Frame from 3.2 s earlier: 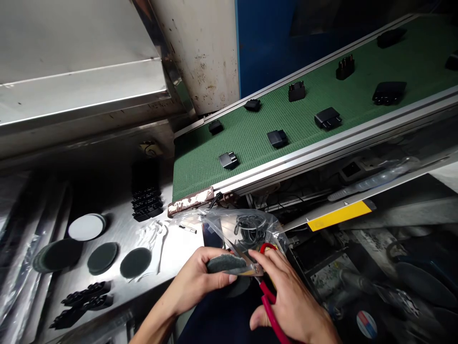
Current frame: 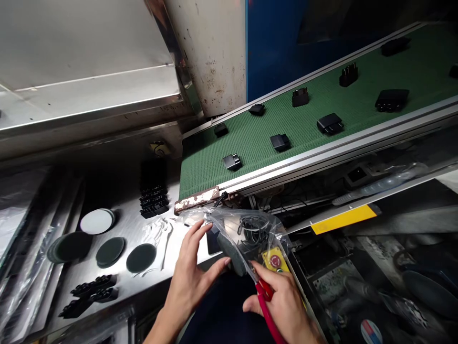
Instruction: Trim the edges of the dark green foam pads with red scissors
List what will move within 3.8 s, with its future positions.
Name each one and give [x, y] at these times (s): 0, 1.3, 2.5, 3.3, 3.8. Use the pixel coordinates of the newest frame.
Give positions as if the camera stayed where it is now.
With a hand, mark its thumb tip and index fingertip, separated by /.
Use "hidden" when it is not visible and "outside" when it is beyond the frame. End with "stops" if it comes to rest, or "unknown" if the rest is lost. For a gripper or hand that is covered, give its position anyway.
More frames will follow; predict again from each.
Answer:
red-handled scissors: [261, 291] [272, 286] [269, 289] [272, 287] [273, 283]
dark green foam pad with white back: [232, 254] [216, 289] [222, 297] [232, 279] [237, 280]
left hand: [226, 258]/[214, 228] [217, 250]/[245, 269] [221, 257]/[241, 265] [222, 265]/[236, 251] [247, 272]/[248, 267]
right hand: [240, 310]/[247, 263] [265, 323]/[253, 258] outside/[254, 253] [259, 328]/[258, 255] [255, 330]/[258, 249]

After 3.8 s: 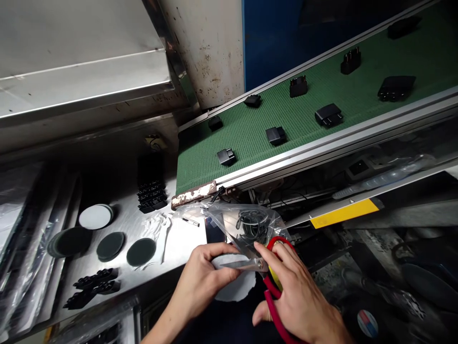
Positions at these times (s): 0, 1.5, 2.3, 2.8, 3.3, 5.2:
red-handled scissors: [270, 279] [272, 282] [273, 284] [273, 283] [272, 282] [275, 268]
dark green foam pad with white back: [233, 277] [235, 288] [232, 291] [234, 288] [235, 289] [246, 272]
left hand: [243, 269]/[245, 263] [249, 270]/[248, 270] [249, 270]/[246, 267] [250, 268]/[249, 265] [250, 272]/[249, 270] [263, 258]/[260, 252]
right hand: [252, 325]/[255, 245] [256, 325]/[258, 248] [260, 330]/[258, 250] [258, 333]/[259, 249] [259, 333]/[258, 251] [264, 298]/[264, 240]

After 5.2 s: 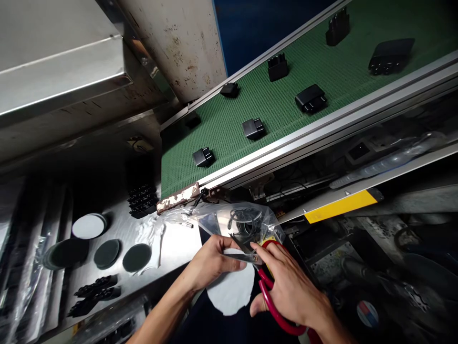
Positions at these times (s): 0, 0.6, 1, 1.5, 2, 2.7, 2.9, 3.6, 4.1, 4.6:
red-handled scissors: [264, 273] [266, 264] [271, 268] [271, 273] [268, 276] [267, 278] stops
dark green foam pad with white back: [230, 282] [231, 277] [237, 266] [233, 267] [233, 269] [231, 272] [231, 274] [230, 277] stops
left hand: [249, 265]/[247, 257] [248, 260]/[242, 255] [239, 256]/[233, 241] [238, 253]/[238, 243] [245, 261]/[241, 248] [244, 262]/[241, 251] [243, 260]/[241, 250] [243, 265]/[240, 254] [243, 265]/[241, 253] [245, 264]/[241, 258]
right hand: [252, 307]/[254, 243] [251, 284]/[251, 254] [256, 282]/[256, 245] [257, 306]/[262, 240] [250, 313]/[258, 240] [251, 318]/[256, 244] [250, 322]/[256, 245] [249, 325]/[255, 246] [254, 327]/[256, 250] [251, 327]/[253, 245]

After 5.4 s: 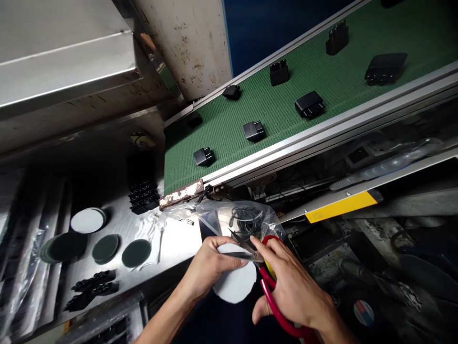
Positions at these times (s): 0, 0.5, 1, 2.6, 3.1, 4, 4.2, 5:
red-handled scissors: [265, 272] [266, 273] [273, 254] hidden [258, 286] [257, 294] stops
dark green foam pad with white back: [234, 273] [233, 273] [232, 264] [217, 267] [206, 273] [202, 286] stops
left hand: [251, 260]/[248, 252] [249, 258]/[247, 249] [240, 244]/[238, 245] [219, 269]/[220, 244] [213, 281]/[201, 275] [216, 291]/[216, 282] [215, 293]/[205, 282] [218, 293]/[208, 283]
right hand: [254, 324]/[253, 237] [253, 319]/[255, 243] [260, 264]/[260, 235] unknown

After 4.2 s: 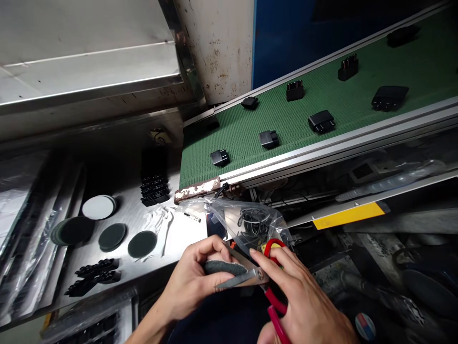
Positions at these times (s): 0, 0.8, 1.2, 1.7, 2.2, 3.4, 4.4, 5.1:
red-handled scissors: [268, 288] [269, 288] [268, 286] [269, 287] [274, 280] [277, 266] stops
dark green foam pad with white back: [225, 269] [224, 269] [227, 268] [229, 263] [238, 253] [251, 250] [248, 256] [249, 254]
left hand: [237, 275]/[226, 266] [240, 276]/[230, 267] [242, 274]/[231, 269] [243, 270]/[233, 262] [253, 260]/[242, 254] [262, 246]/[242, 232] [262, 252]/[247, 211] [264, 251]/[248, 206]
right hand: [277, 327]/[254, 252] [279, 330]/[257, 252] [280, 322]/[255, 248] outside/[259, 253] [260, 336]/[261, 249] [262, 301]/[264, 239] [262, 298]/[263, 254] [261, 299]/[263, 243]

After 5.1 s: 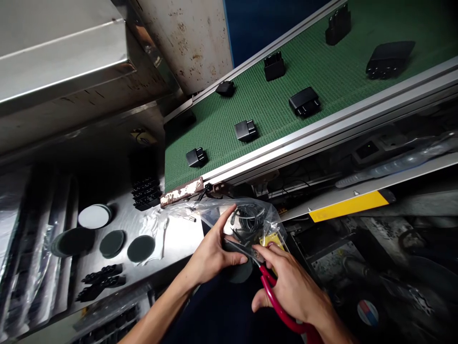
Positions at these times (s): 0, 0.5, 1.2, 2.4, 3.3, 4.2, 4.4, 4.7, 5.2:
red-handled scissors: [266, 273] [271, 255] [266, 261] [198, 274] [163, 260] stops
dark green foam pad with white back: [235, 262] [235, 258] [231, 262] [143, 299] [140, 257] [60, 283] [39, 290] [16, 301] [17, 308]
dark green foam pad: [141, 248] [141, 248] [141, 248] [141, 248] hidden [115, 243] [97, 254] [78, 266] [85, 266]
left hand: [251, 258]/[236, 208] [245, 246]/[235, 208] [209, 229]/[224, 234] [133, 308]/[131, 286] [135, 260]/[135, 254] [49, 286]/[62, 273] [29, 293]/[45, 276] [6, 303]/[26, 285] [2, 307]/[22, 293]
right hand: [250, 309]/[254, 245] [263, 260]/[258, 244] [253, 253]/[257, 235] [196, 284]/[201, 265] [152, 252]/[158, 241] [117, 237]/[135, 231] unknown

